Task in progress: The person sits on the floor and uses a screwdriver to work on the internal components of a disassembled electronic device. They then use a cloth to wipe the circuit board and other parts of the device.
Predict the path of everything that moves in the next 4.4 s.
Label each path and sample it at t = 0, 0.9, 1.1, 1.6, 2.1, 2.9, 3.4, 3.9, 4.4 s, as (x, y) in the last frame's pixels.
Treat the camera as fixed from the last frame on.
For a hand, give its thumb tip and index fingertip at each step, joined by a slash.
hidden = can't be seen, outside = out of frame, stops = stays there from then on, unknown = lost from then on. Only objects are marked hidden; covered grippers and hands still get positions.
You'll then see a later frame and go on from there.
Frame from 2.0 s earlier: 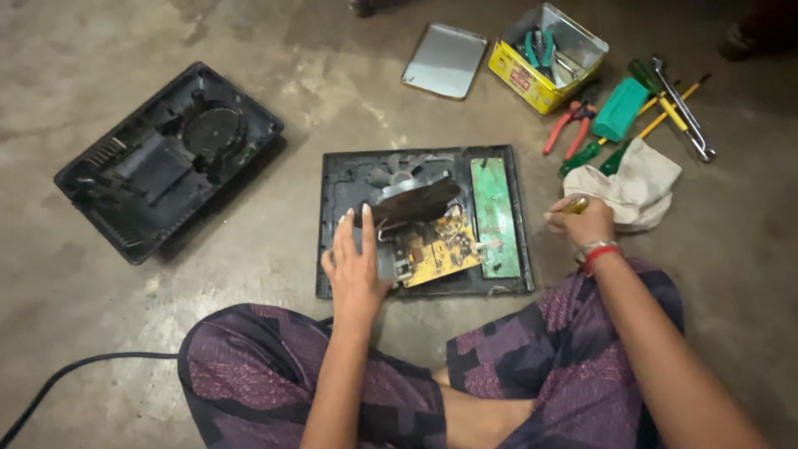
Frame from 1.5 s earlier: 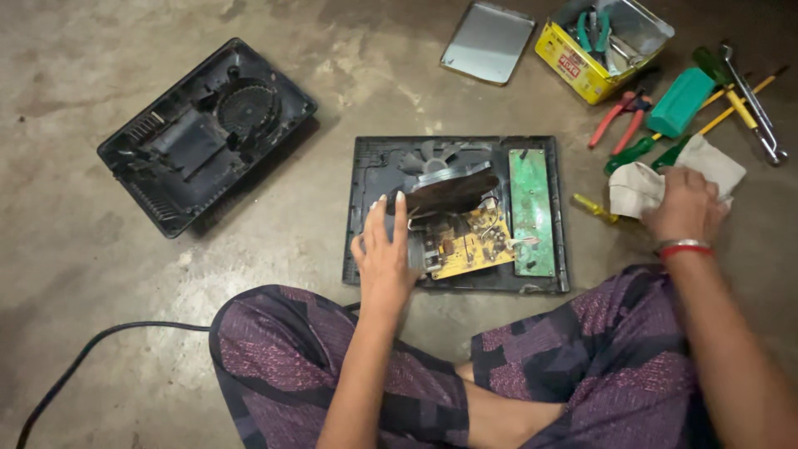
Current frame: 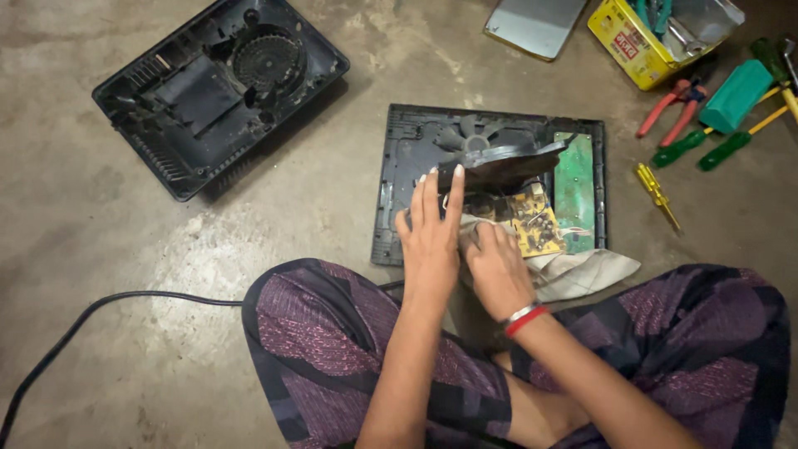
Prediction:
off-white cloth: (561, 267) (559, 273) (564, 271) (731, 212) (656, 216) (564, 211) (565, 211) (622, 202) (697, 212)
black induction coil plate: (501, 168) (504, 171) (508, 172) (507, 171) (504, 171) (503, 167) (507, 167) (512, 170) (516, 176)
left hand: (443, 227)/(455, 169) (443, 228)/(458, 171) (441, 238)/(458, 173) (448, 244)/(459, 175) (445, 243)/(459, 172) (441, 237)/(458, 173) (443, 240)/(460, 171) (453, 241)/(465, 174) (450, 226)/(465, 174)
right hand: (474, 259)/(473, 250) (481, 270)/(472, 263) (482, 270)/(479, 266) (759, 228)/(774, 202) (688, 201)/(691, 196) (546, 230)/(534, 197) (550, 228)/(541, 197) (656, 190)/(650, 161) (767, 205)/(765, 183)

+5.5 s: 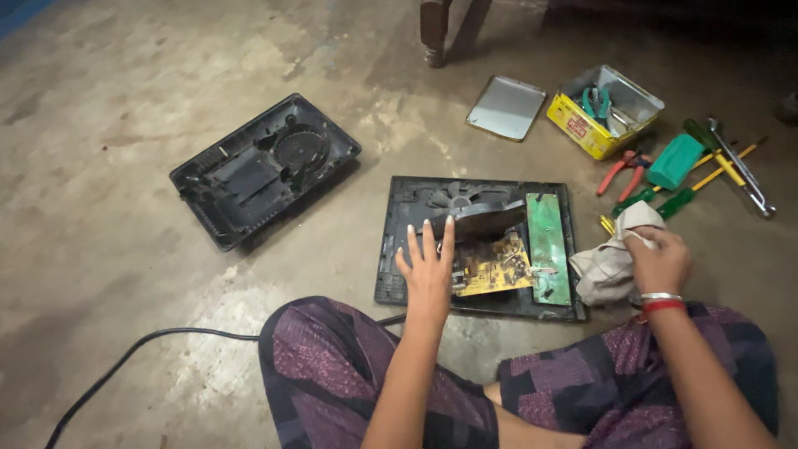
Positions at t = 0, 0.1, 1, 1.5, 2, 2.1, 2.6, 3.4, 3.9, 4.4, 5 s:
off-white cloth: (614, 259) (613, 260) (615, 258) (603, 250) (547, 261) (552, 264) (596, 258) (566, 252) (573, 248) (609, 239) (567, 279)
right hand: (629, 238)/(638, 236) (628, 237)/(635, 236) (631, 235)/(634, 235) (620, 229)/(618, 228) (532, 263)/(533, 238) (534, 263)/(534, 239) (616, 242)/(611, 233) (531, 264)/(535, 258) (584, 240)/(582, 230) (628, 225)/(633, 231) (535, 261)/(531, 251)

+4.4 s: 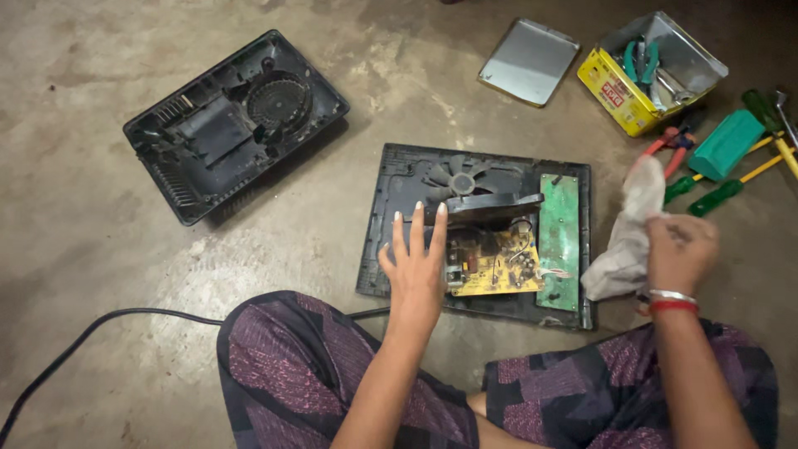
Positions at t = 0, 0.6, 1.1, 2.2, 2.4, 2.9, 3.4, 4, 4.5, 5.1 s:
off-white cloth: (628, 237) (574, 279) (575, 266) (575, 278) (577, 280) (677, 274) (575, 382) (515, 358) (502, 359) (518, 357)
right hand: (654, 224)/(658, 231) (541, 257)/(538, 242) (571, 240)/(564, 231) (536, 237)/(531, 233) (541, 233)/(536, 230) (735, 244)/(734, 237) (611, 323)/(592, 303) (532, 313)/(542, 297) (520, 321)/(514, 278) (551, 327)/(569, 304)

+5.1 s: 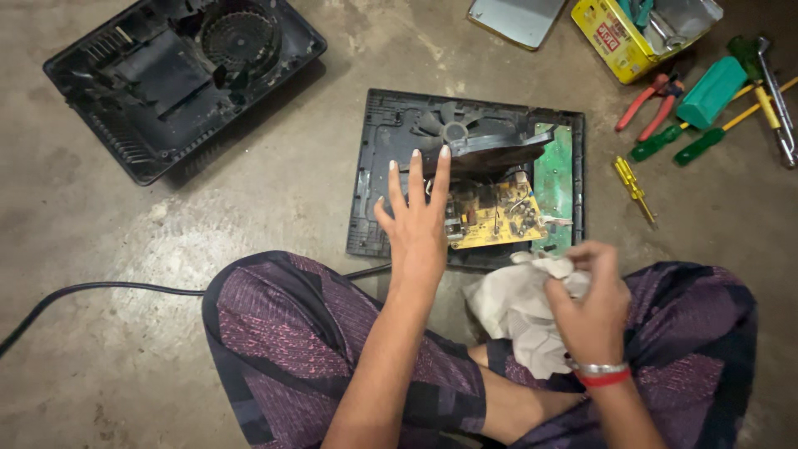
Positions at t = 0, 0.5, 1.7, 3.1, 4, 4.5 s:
off-white cloth: (524, 309) (493, 259) (491, 302) (481, 272) (485, 295) (476, 310)
right hand: (556, 279)/(575, 255) (499, 244)/(508, 228) (500, 316)/(493, 302) (492, 237)/(503, 225) (496, 269)/(506, 240) (476, 273)/(479, 237)

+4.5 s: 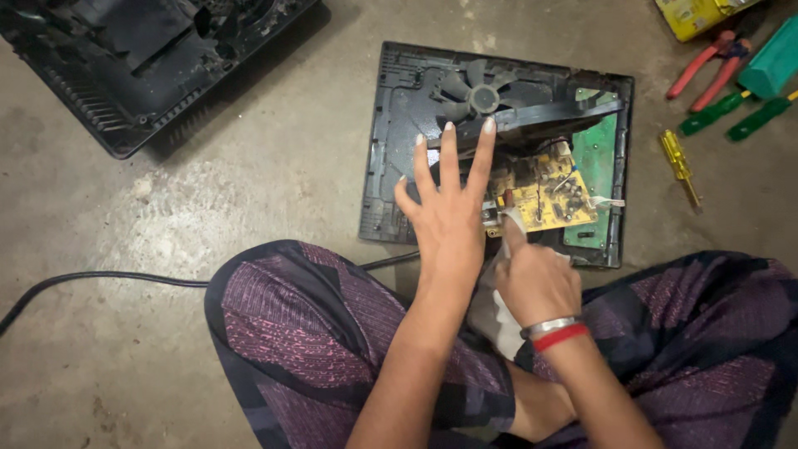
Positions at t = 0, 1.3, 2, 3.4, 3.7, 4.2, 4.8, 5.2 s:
off-white cloth: (501, 299) (507, 280) (492, 289) (545, 287) (503, 292) (503, 292) (525, 311) (571, 295)
right hand: (505, 261)/(509, 219) (537, 241)/(551, 218) (525, 247)/(524, 209) (602, 304)/(597, 212) (758, 269)/(616, 201) (520, 280)/(534, 232) (549, 278)/(553, 267) (610, 269)/(609, 244)

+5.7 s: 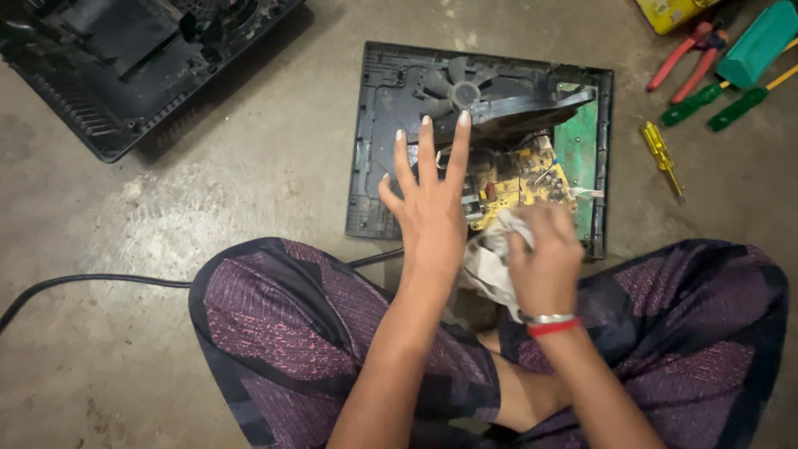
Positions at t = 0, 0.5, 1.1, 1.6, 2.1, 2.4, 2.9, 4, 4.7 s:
off-white cloth: (495, 262) (493, 285) (510, 288) (741, 150) (584, 170) (592, 169) (592, 168) (602, 161) (588, 167)
black induction coil plate: (516, 121) (517, 118) (518, 113) (522, 112) (504, 123) (506, 122) (507, 122) (501, 116) (499, 115)
left hand: (440, 198)/(461, 119) (443, 198)/(462, 118) (443, 200)/(465, 118) (457, 201)/(467, 115) (452, 211)/(453, 122) (461, 215)/(455, 120) (454, 212)/(457, 119) (479, 197)/(435, 85) (453, 147)/(430, 89)
right hand: (520, 233)/(522, 213) (518, 272)/(519, 253) (543, 274)/(537, 253) (740, 142)/(746, 118) (577, 165)/(568, 171) (556, 184)/(558, 169) (554, 185)/(558, 167) (619, 128)/(628, 123) (603, 132)/(609, 123)

